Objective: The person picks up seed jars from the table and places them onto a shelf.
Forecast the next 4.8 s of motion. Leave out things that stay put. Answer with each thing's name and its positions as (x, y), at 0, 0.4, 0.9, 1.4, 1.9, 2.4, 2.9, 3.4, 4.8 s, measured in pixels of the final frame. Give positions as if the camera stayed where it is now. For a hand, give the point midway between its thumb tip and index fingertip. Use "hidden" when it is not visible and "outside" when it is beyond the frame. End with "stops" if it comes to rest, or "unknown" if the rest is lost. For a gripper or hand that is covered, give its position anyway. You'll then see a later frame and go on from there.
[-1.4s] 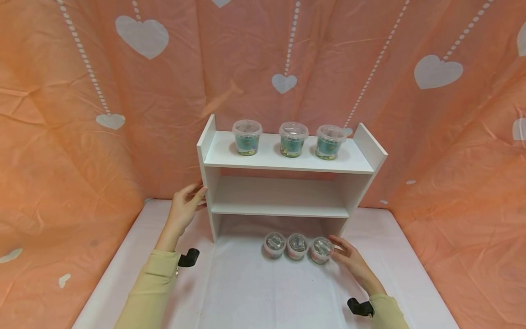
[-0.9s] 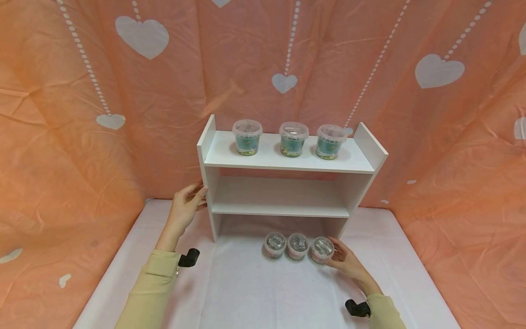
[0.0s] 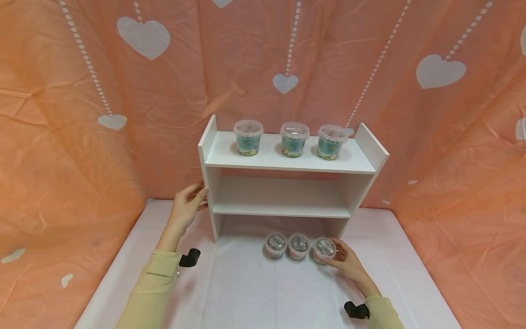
pink-labeled seed jar: (324, 250) (330, 251) (335, 246) (329, 236) (316, 224) (294, 209) (274, 201) (264, 198) (251, 190)
right hand: (323, 250) (329, 250) (335, 246) (328, 236) (315, 222) (293, 208) (274, 198) (265, 195) (256, 190)

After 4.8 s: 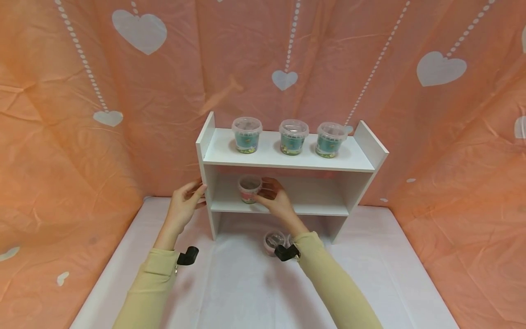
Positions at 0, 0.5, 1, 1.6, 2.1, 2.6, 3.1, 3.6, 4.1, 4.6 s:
right hand: (254, 188) (267, 195) (282, 204) (297, 223) (301, 233) (301, 238) (299, 241) (296, 242) (293, 243) (299, 244)

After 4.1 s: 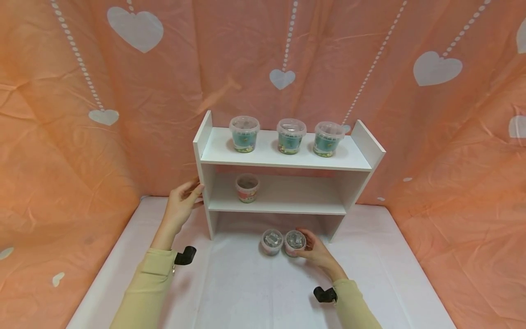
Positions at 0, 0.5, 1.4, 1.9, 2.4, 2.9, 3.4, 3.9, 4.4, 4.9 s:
pink-labeled seed jar: (295, 242) (300, 244) (313, 244) (317, 235) (312, 223) (303, 206) (298, 200) (292, 194) (287, 190) (287, 189)
right hand: (291, 242) (297, 243) (309, 242) (313, 233) (309, 219) (300, 202) (298, 195) (293, 192) (289, 188) (293, 190)

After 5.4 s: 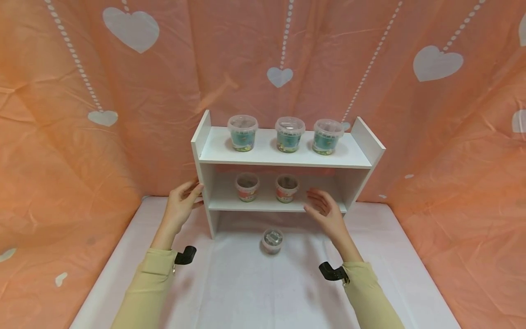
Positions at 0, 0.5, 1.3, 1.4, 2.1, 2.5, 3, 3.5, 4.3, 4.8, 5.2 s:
pink-labeled seed jar: (272, 240) (272, 240) (272, 240) (272, 240) (272, 240) (272, 240) (272, 240) (279, 243) (307, 242) (318, 236) (321, 228)
right hand: (305, 198) (307, 216) (296, 237) (293, 239) (279, 240) (274, 240) (271, 240) (277, 243) (305, 241) (317, 233) (319, 226)

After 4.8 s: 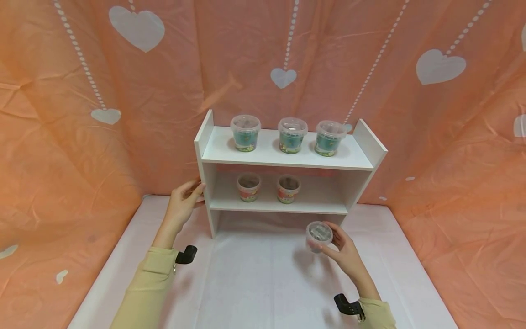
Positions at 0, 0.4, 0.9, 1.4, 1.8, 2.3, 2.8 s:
pink-labeled seed jar: (319, 237) (322, 229) (325, 210) (325, 198) (322, 196) (321, 193) (321, 192)
right hand: (318, 234) (320, 227) (325, 207) (323, 194) (322, 193) stops

